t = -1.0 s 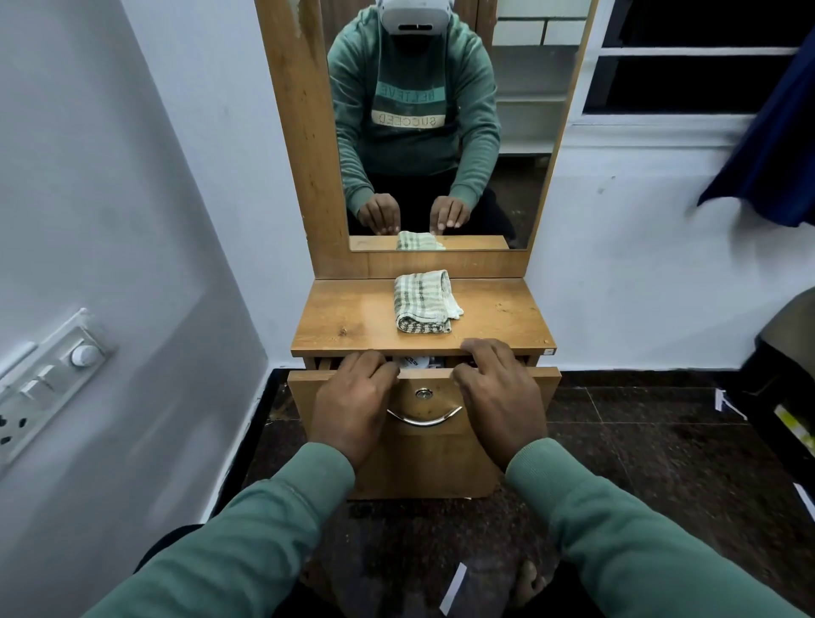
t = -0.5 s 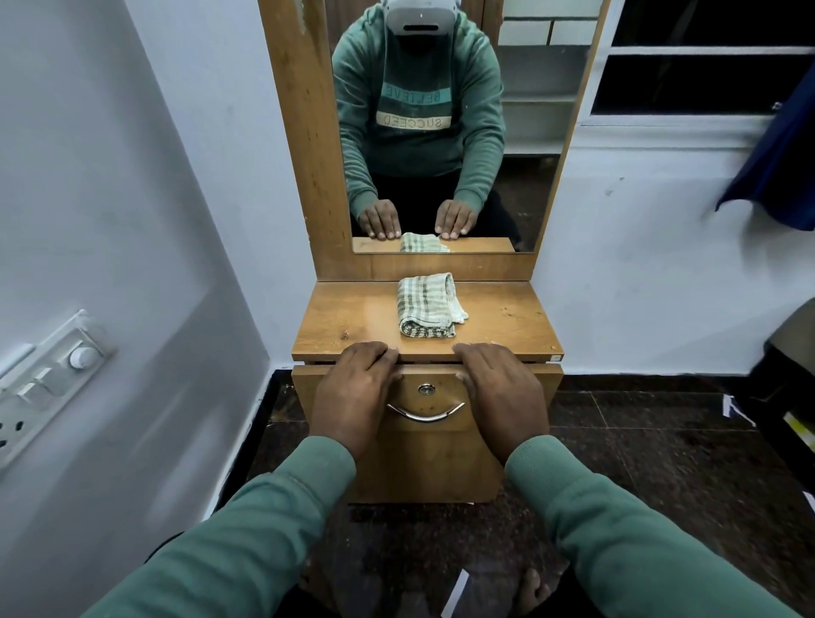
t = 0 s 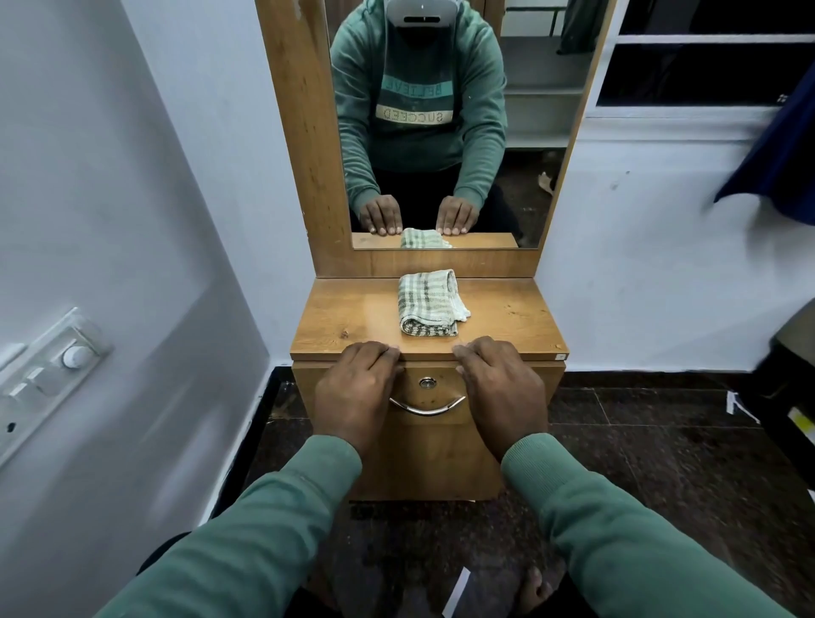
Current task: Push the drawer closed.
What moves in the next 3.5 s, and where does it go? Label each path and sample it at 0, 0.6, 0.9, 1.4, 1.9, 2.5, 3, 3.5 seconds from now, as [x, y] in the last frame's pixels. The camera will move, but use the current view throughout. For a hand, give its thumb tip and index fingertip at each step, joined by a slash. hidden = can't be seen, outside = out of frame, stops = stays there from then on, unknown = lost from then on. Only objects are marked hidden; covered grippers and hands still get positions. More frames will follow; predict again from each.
left hand: [392, 364]/[386, 350] [390, 358]/[386, 354] [391, 358]/[386, 353] [391, 355]/[386, 355] [388, 352]/[384, 357] [394, 372]/[389, 357] [412, 413]/[391, 353] [413, 401]/[397, 336]
right hand: [473, 369]/[466, 345] [470, 361]/[466, 346] [470, 360]/[466, 345] [470, 359]/[465, 346] [469, 359]/[466, 348] [470, 374]/[464, 351] [458, 393]/[454, 344] [455, 387]/[479, 340]

